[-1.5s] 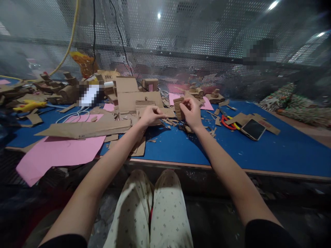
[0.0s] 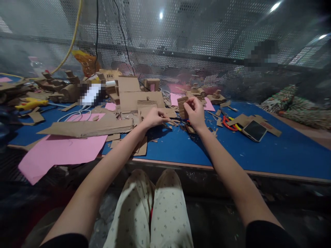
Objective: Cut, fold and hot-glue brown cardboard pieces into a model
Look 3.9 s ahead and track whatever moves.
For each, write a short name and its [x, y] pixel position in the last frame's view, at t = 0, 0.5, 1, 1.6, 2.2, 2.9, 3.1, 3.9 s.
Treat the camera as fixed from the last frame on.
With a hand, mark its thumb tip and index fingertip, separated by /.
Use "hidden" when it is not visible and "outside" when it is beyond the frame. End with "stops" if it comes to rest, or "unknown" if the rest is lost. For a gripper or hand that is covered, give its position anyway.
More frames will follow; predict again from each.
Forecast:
stack of small brown cardboard strips: [183, 107] [181, 109] [173, 114] [179, 110] [176, 111] [185, 106] [184, 106] [181, 116]
left hand: [171, 121]/[167, 121] [174, 120]/[175, 119] [175, 115]/[168, 119] [176, 123]/[167, 123] [179, 122]/[170, 124] [174, 123]/[167, 123] [173, 117]/[165, 121] [174, 124]/[172, 125]
right hand: [184, 102]/[186, 104] [182, 104]/[184, 105] [176, 109]/[177, 110] [179, 107]/[180, 106] [177, 106]/[178, 106] [187, 100]/[189, 100] [187, 100]/[188, 101] [179, 111]/[182, 111]

